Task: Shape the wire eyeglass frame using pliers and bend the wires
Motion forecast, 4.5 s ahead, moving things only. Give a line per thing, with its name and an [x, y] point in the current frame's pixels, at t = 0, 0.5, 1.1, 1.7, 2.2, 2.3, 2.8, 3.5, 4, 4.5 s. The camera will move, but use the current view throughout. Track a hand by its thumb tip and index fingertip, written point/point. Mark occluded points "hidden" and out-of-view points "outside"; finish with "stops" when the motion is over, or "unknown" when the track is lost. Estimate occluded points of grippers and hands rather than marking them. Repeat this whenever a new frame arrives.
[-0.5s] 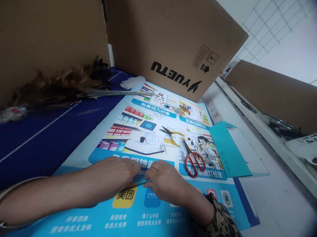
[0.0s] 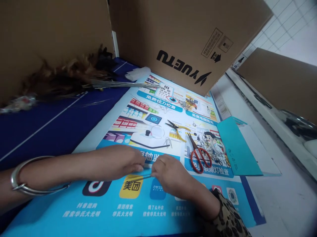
thin metal wire: [148, 167] [149, 165] [155, 159] [159, 147] [161, 148] [161, 148] [161, 147] [168, 144] stops
thin metal wire: [138, 177] [138, 177] [138, 177] [138, 177] [138, 177] [138, 177] [138, 177] [138, 177] [152, 178] hidden
right hand: [152, 174]/[155, 173] [154, 168]/[155, 173] [158, 159]/[157, 162] [161, 149]/[160, 149] [161, 149]/[163, 149] [160, 149]/[163, 149] [160, 148]/[163, 148] [170, 145]/[171, 145] [175, 142]/[175, 143] [166, 151]/[164, 153]

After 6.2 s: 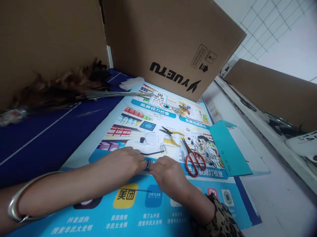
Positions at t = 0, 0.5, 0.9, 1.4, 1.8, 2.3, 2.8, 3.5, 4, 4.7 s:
thin metal wire: [148, 170] [147, 170] [147, 171] [148, 168] [149, 167] [149, 169] [147, 171] [148, 169] [149, 168] [152, 163]
right hand: [151, 170]/[151, 174] [151, 172]/[149, 176] [153, 169]/[152, 175] [153, 171]/[153, 174] [154, 167]/[152, 170] [153, 166]/[150, 168] [147, 174]/[147, 172] [154, 168]/[151, 170] [151, 173]/[151, 176] [157, 167]/[153, 170]

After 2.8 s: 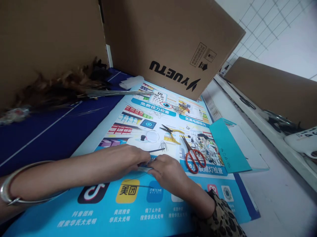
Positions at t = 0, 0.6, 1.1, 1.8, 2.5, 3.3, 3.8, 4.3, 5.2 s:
thin metal wire: [148, 167] [149, 166] [150, 164] [152, 160] [154, 155] [156, 153] [158, 152] [166, 146] [165, 147]
thin metal wire: hidden hidden hidden [150, 177] [150, 177] [150, 177] [150, 177] [147, 174] [151, 165]
right hand: [149, 171]/[148, 168] [155, 165]/[152, 167] [152, 169]/[152, 173] [157, 164]/[154, 166] [156, 153]/[157, 153] [157, 151]/[158, 152] [160, 149]/[161, 149] [168, 145]/[167, 145] [153, 164]/[151, 167]

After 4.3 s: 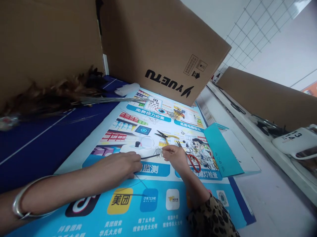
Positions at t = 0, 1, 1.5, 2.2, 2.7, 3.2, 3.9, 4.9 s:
thin metal wire: [141, 181] [145, 171] [146, 169] [146, 168] [146, 161] stops
left hand: [132, 170]/[133, 176] [133, 164]/[137, 169] [137, 169]/[137, 175] [132, 166]/[135, 173] [138, 159]/[141, 164] [144, 161]/[141, 163] stops
right hand: [162, 151]/[162, 151] [147, 171]/[145, 174] [151, 170]/[150, 175] [152, 168]/[150, 173] [151, 164]/[146, 164] [147, 162]/[150, 162] stops

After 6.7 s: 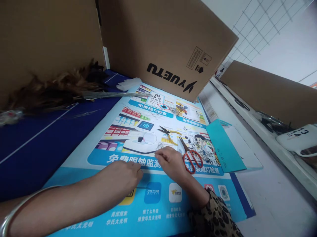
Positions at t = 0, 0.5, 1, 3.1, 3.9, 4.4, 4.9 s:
left hand: [127, 177]/[134, 182] [132, 171]/[136, 174] [134, 185]/[132, 192] [134, 153]/[143, 157] [141, 165]/[153, 156] [138, 159]/[148, 158] [134, 155]/[145, 153]
right hand: [158, 154]/[154, 156] [142, 176]/[142, 176] [167, 151]/[164, 149] [157, 169]/[154, 155] [154, 171]/[152, 159] [157, 167]/[154, 157] [152, 170]/[151, 155]

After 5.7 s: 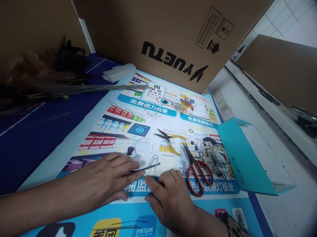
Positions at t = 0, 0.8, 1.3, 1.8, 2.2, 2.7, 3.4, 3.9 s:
right hand: [146, 196]/[144, 177] [154, 189]/[151, 174] [154, 190]/[151, 177] [153, 191]/[151, 175] [153, 192]/[150, 177] [152, 194]/[150, 181] [154, 193]/[151, 187] [154, 194]/[152, 188]

